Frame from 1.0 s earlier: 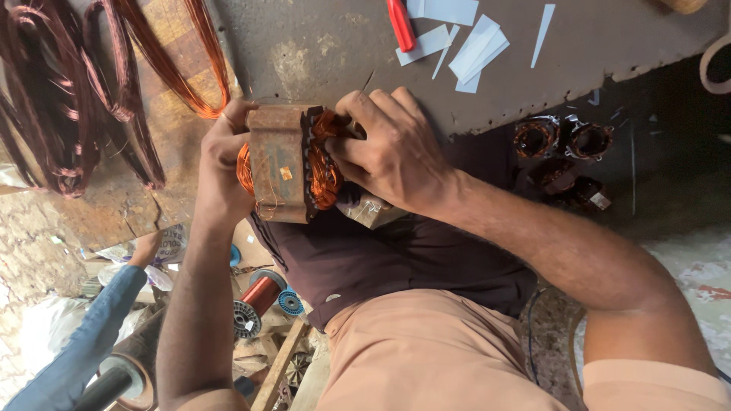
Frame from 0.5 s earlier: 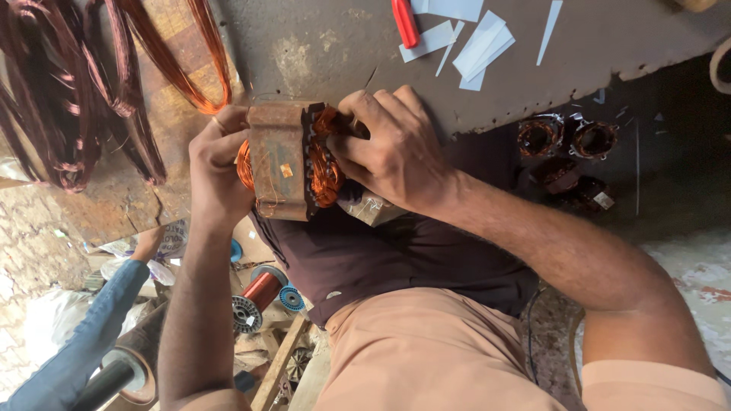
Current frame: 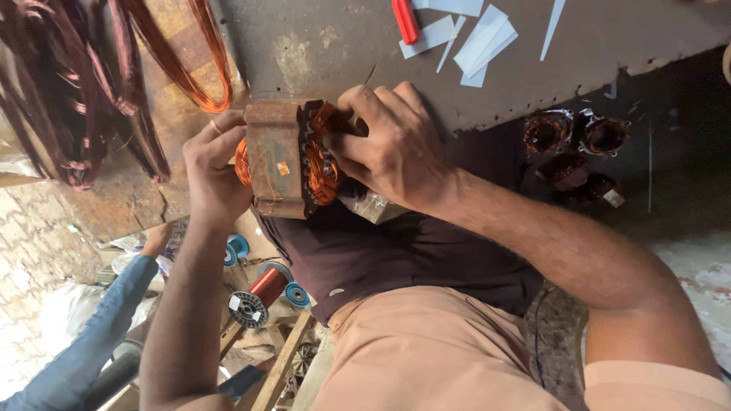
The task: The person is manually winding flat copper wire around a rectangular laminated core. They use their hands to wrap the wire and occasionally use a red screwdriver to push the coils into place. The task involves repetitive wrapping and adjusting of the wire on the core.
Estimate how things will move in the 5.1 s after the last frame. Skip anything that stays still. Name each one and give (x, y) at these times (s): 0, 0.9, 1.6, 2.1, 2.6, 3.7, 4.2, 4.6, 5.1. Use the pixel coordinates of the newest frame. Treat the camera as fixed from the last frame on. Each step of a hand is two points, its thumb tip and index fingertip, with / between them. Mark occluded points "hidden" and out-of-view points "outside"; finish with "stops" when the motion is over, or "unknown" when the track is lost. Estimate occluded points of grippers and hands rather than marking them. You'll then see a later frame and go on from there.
white insulation paper strip: (481, 37) (481, 37) (481, 37) (481, 37) (481, 37) (481, 37) (476, 40) (429, 96) (391, 214)
left hand: (271, 147)/(267, 124) (279, 156)/(273, 132) (301, 157)/(286, 95) (299, 151)/(287, 90) (300, 147)/(288, 84) (299, 155)/(286, 86) (298, 151)/(282, 82) (242, 150)/(217, 110) (384, 232)/(369, 200)
right hand: (331, 155)/(332, 144) (328, 155)/(339, 141) (344, 151)/(359, 143) (347, 160)/(352, 158) (352, 161)/(346, 154) (356, 168)/(356, 168) (454, 96)/(469, 57) (410, 164)/(423, 108) (418, 212)/(414, 202)

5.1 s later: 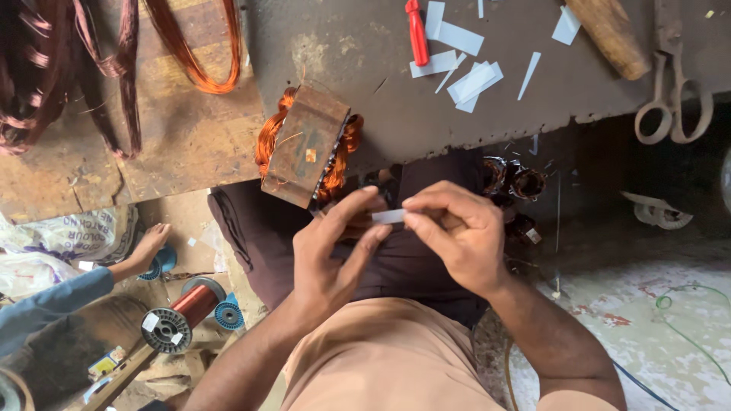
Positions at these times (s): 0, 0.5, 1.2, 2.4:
white insulation paper strip: (388, 216) (388, 241) (357, 157) hidden
left hand: (381, 231)/(372, 200) (383, 246)/(383, 233) (210, 212)/(211, 204) (237, 132)/(234, 127)
right hand: (412, 217)/(410, 207) (395, 245)/(400, 232) (367, 171)/(372, 165) (355, 169)/(353, 159)

